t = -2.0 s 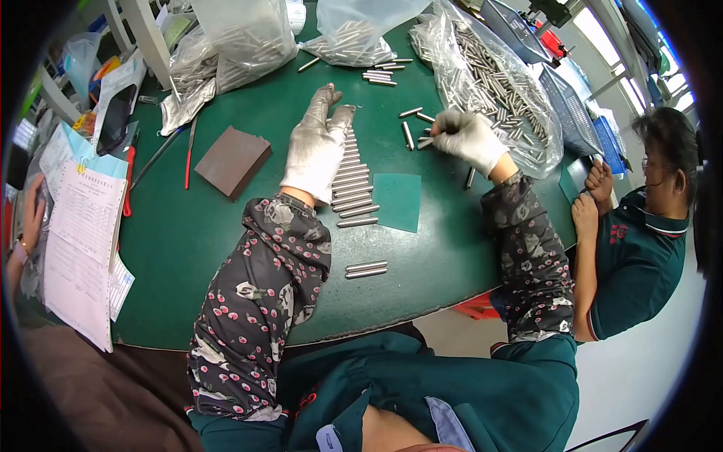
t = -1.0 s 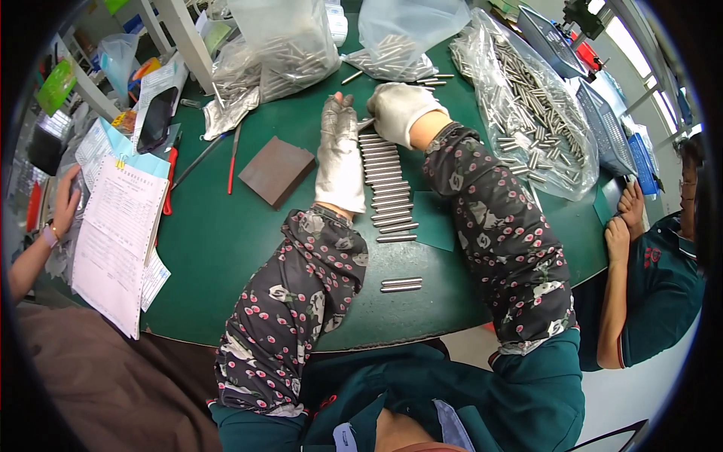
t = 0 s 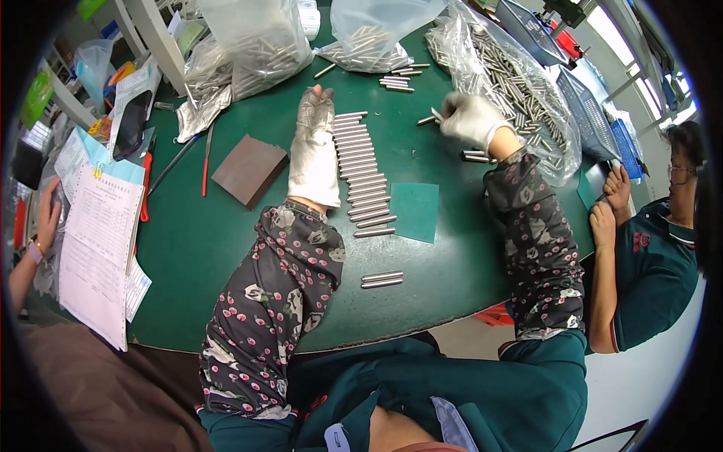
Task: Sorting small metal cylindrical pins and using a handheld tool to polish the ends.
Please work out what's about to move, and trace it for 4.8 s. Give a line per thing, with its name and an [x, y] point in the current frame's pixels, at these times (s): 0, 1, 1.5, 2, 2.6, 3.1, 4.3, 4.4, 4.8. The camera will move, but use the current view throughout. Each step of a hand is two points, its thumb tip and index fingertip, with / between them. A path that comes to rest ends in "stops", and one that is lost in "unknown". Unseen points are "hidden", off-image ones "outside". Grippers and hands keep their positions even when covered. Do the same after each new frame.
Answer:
small bunch of steel pins: [435, 116] [431, 119] [432, 127] [421, 119] [371, 257] [380, 270] [380, 263] stops
small bunch of steel pins: [476, 156] [476, 156] [476, 156] [476, 156] [476, 156] [476, 156] [469, 153] [469, 153] [465, 201]
right hand: [447, 125]/[444, 120] [442, 137]/[442, 132] [442, 136]/[441, 120] [432, 119]/[430, 118] [391, 247]/[390, 237] [383, 277]/[389, 244] [482, 157]/[474, 145] [478, 162]/[470, 150] [454, 207]/[454, 204]

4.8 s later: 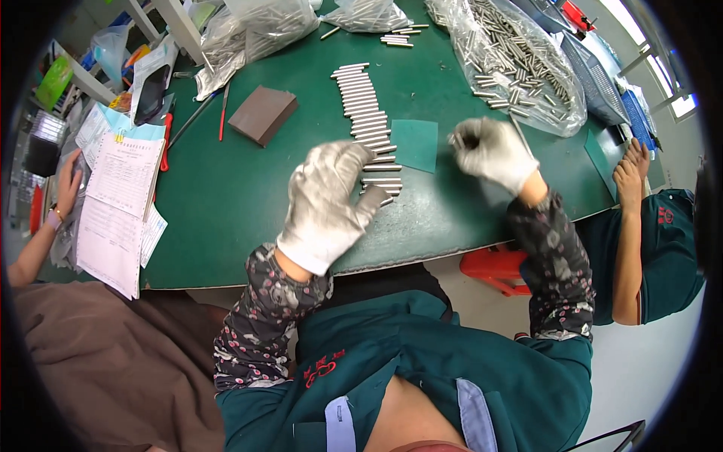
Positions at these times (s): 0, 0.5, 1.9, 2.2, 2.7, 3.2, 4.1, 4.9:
green square pad: [415, 145] [415, 145] [415, 145] [415, 145] [409, 141] [441, 113] stops
small bunch of steel pins: [468, 140] [398, 199] [389, 209] stops
left hand: [369, 189]/[369, 151] [382, 221]/[378, 181] [337, 184]/[349, 141] [312, 130]/[321, 102] [307, 116]/[315, 95] [299, 93]/[313, 79] [310, 61]/[314, 57] [315, 44]/[321, 39]
right hand: [458, 148]/[459, 148] [397, 218]/[387, 200] [444, 167]/[415, 136] [432, 124]/[412, 100] [406, 129]/[406, 93] [417, 111]/[406, 81] [390, 65]/[378, 56] [379, 40]/[362, 35]

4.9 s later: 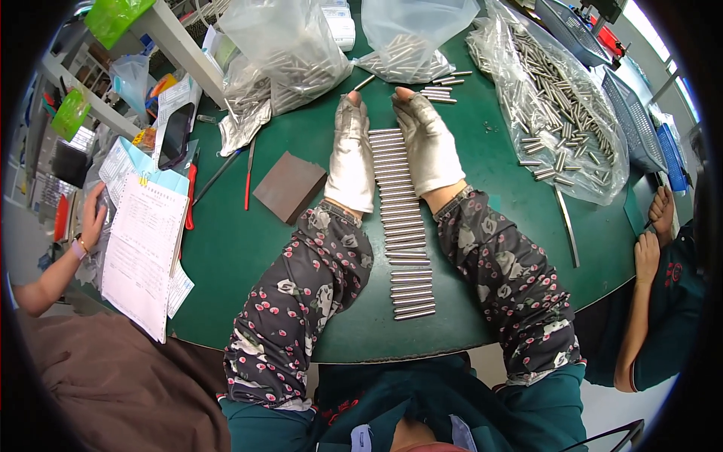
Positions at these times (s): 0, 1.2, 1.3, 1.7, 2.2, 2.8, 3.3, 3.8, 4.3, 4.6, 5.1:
left hand: [346, 104]/[354, 91] [394, 181]/[380, 131] [390, 183]/[377, 130] [394, 295]/[404, 218] [398, 277]/[400, 209] [395, 229]/[383, 169] [394, 231]/[382, 176] [378, 166]/[377, 159] [376, 157]/[372, 152] [333, 184]/[327, 181] [356, 181]/[383, 160]
right hand: [417, 98]/[399, 89] [510, 206]/[499, 175] [507, 206]/[495, 175] [508, 204]/[497, 178] [506, 198]/[498, 179] [505, 200]/[498, 180] stops

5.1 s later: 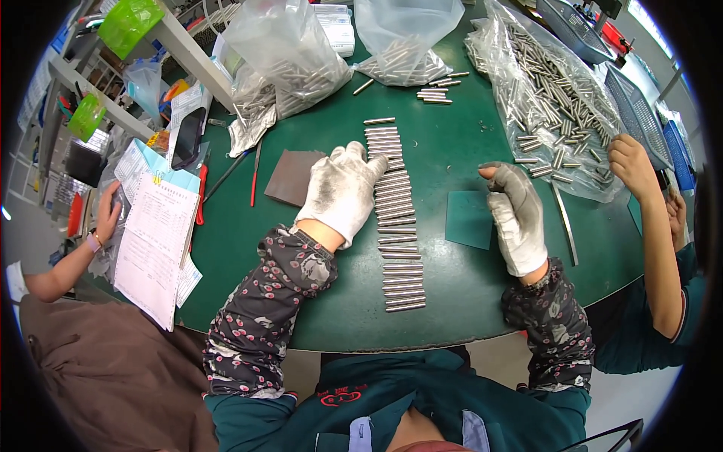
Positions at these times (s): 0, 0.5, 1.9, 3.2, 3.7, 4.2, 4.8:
steel cylindrical pin: [406, 307] [406, 307] [406, 307] [406, 307] [406, 307] [406, 307] [409, 288]
left hand: [356, 180]/[382, 160] [341, 182]/[363, 160] [344, 174]/[366, 155] [358, 192]/[377, 163] [355, 193]/[377, 165] [397, 281]/[396, 217] [410, 323]/[412, 248]
right hand: [493, 199]/[489, 177] [494, 199]/[491, 178] [494, 200]/[491, 177] [450, 157]/[447, 146] [464, 150]/[452, 138] [479, 186]/[479, 172] [465, 198]/[460, 176]

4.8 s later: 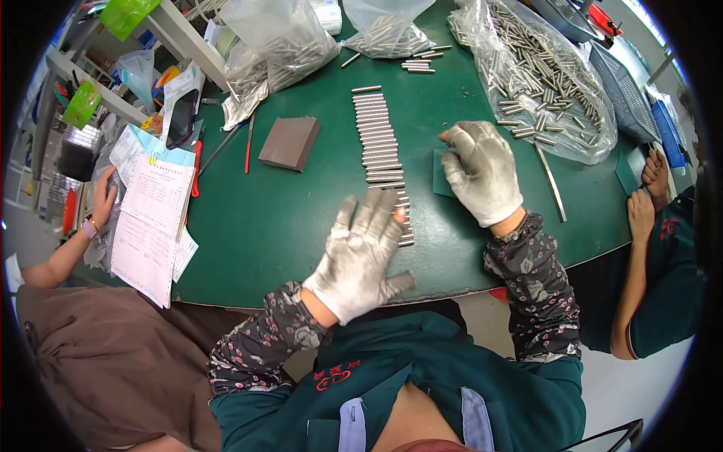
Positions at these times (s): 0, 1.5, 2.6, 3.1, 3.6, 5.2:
green square pad: [446, 174] [446, 174] [442, 217] stops
long flat metal scraping tool: [551, 182] [551, 182] [551, 182] [548, 176] [546, 212] [469, 237]
steel cylindrical pin: [402, 244] [397, 236] [399, 232] [402, 229] [408, 235] [410, 237]
left hand: [405, 283]/[403, 207] [380, 237]/[388, 223] [383, 236]/[389, 227] [390, 228]/[391, 220] [397, 236]/[396, 229] [397, 237]/[399, 230]
right hand: [453, 156]/[447, 136] [456, 182]/[454, 160] [466, 208]/[465, 187] [555, 185]/[560, 187] [579, 159]/[547, 144] [518, 175]/[501, 220]

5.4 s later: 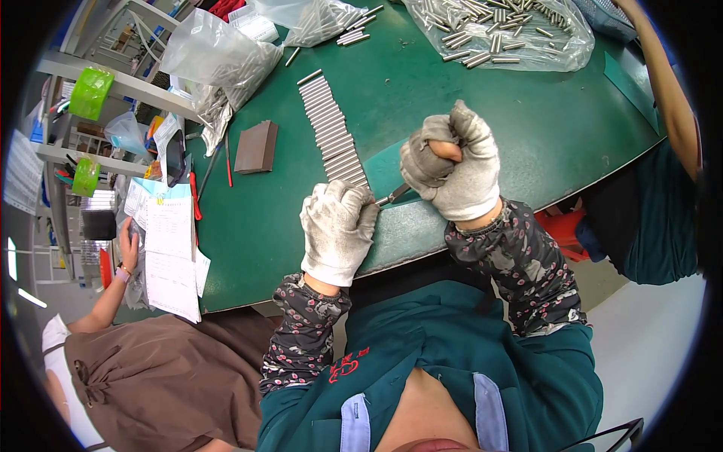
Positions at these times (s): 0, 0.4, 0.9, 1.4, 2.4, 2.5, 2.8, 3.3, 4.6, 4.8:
long flat metal scraping tool: [409, 185] [404, 183] [398, 182] [394, 194] [409, 180] [410, 178] [409, 175] hidden [392, 177] [397, 180]

